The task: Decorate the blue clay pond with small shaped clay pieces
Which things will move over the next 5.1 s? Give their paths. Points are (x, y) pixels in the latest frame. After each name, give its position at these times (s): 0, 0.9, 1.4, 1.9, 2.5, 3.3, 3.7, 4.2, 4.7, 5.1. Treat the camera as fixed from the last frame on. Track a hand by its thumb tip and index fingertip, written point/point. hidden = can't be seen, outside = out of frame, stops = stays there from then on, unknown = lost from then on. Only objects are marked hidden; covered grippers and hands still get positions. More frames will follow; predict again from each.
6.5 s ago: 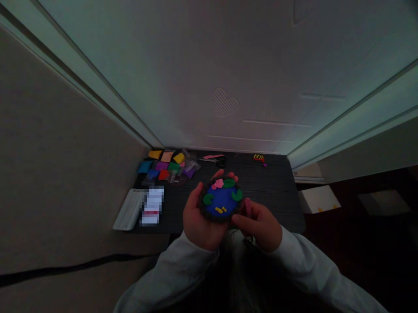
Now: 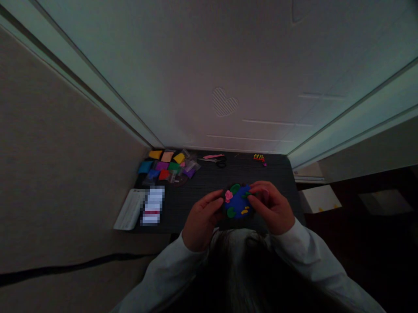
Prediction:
blue clay pond with dark rim: (238, 202) (232, 206) (234, 208) (233, 209) (232, 210) stops
green clay lily pad: (246, 194) (252, 198) (246, 200) (244, 201) (243, 202) (241, 202) stops
left hand: (224, 199)/(225, 192) (217, 195)/(222, 193) (227, 201)/(226, 193) stops
right hand: (250, 199)/(250, 193) (256, 198)/(256, 194) (248, 199)/(248, 197) (246, 199)/(248, 199) (246, 197)/(248, 199) (242, 202)/(245, 203) stops

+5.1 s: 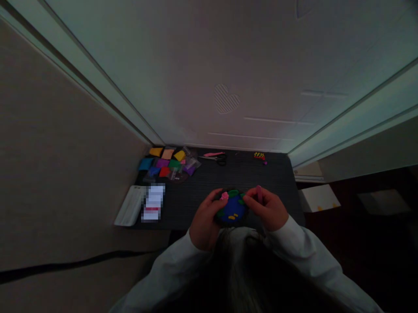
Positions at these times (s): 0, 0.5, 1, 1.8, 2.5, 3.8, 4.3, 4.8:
left hand: (227, 197)/(226, 189) (227, 196)/(228, 189) (230, 194)/(230, 189) (238, 199)/(231, 187) (236, 200)/(229, 187) (235, 204)/(227, 190) stops

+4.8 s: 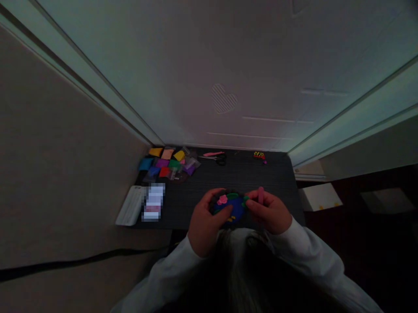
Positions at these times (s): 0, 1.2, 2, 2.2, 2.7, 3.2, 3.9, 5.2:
blue clay pond with dark rim: (229, 209) (230, 209) (230, 208) (230, 208) (231, 213) (232, 215) (232, 216) (234, 217)
green clay lily pad: (246, 201) (244, 199) (244, 199) (244, 199) (244, 206) (246, 209) (246, 210) (248, 213)
left hand: (232, 206)/(225, 192) (233, 206)/(227, 192) (233, 206)/(226, 191) (233, 206)/(226, 191) (234, 210)/(227, 194) (235, 212)/(229, 195) (236, 212)/(229, 196) (236, 214)/(234, 199)
right hand: (246, 203)/(245, 201) (244, 202)/(245, 196) (243, 200)/(244, 198) (243, 200)/(244, 197) (250, 194)/(245, 194) (246, 197)/(245, 204) stops

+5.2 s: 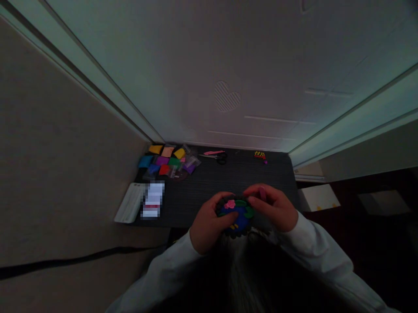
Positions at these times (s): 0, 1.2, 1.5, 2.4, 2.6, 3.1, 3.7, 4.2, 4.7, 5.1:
blue clay pond with dark rim: (235, 217) (235, 220) (235, 221) (236, 222) (236, 221) (232, 212) (234, 209) (230, 214) (230, 227) (232, 234)
pink sculpting tool: (264, 198) (257, 199) (257, 199) (257, 199) (257, 199) (259, 195) (259, 195) (259, 199) (258, 209) (256, 213)
green clay lily pad: (249, 212) (248, 218) (248, 218) (250, 220) (250, 220) (246, 214) (247, 212) (244, 216) (245, 230) (247, 236)
left hand: (238, 214)/(235, 198) (238, 219)/(238, 203) (238, 219)/(237, 202) (239, 221)/(239, 203) (238, 222)/(239, 203) (230, 204)/(228, 191) (226, 193)/(227, 192) (221, 197)/(225, 194) (225, 205)/(228, 205) (227, 215)/(229, 213)
right hand: (249, 200)/(245, 196) (244, 204)/(241, 207) (244, 203)/(242, 207) (244, 206)/(244, 210) (244, 206)/(245, 209) (247, 196)/(245, 202) (247, 196)/(245, 202) (244, 200)/(244, 205) (246, 208)/(246, 217) (243, 214)/(244, 222)

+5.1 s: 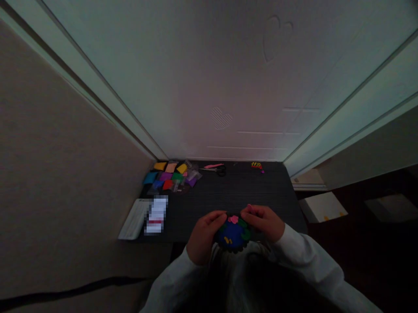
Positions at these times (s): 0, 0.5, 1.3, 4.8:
blue clay pond with dark rim: (233, 233) (235, 231) (237, 228) (224, 196)
green clay lily pad: (246, 234) (249, 232) (248, 230) (230, 189)
left hand: (227, 216)/(229, 215) (230, 213)/(233, 215) (232, 211)/(235, 212) (219, 190)/(222, 187)

